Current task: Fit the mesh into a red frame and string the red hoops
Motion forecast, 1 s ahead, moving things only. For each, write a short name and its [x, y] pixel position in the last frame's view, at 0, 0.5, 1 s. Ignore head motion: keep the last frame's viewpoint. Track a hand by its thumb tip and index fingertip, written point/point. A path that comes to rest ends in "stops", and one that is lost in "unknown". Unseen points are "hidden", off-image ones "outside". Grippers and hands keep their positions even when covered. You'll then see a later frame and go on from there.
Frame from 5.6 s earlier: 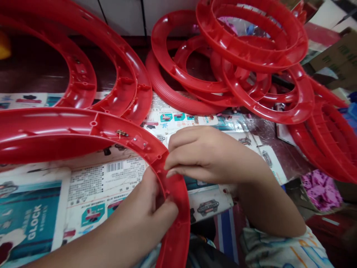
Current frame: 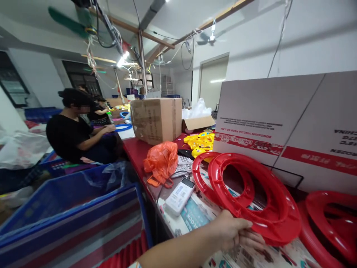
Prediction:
left hand: [254, 214]/[260, 227] outside outside

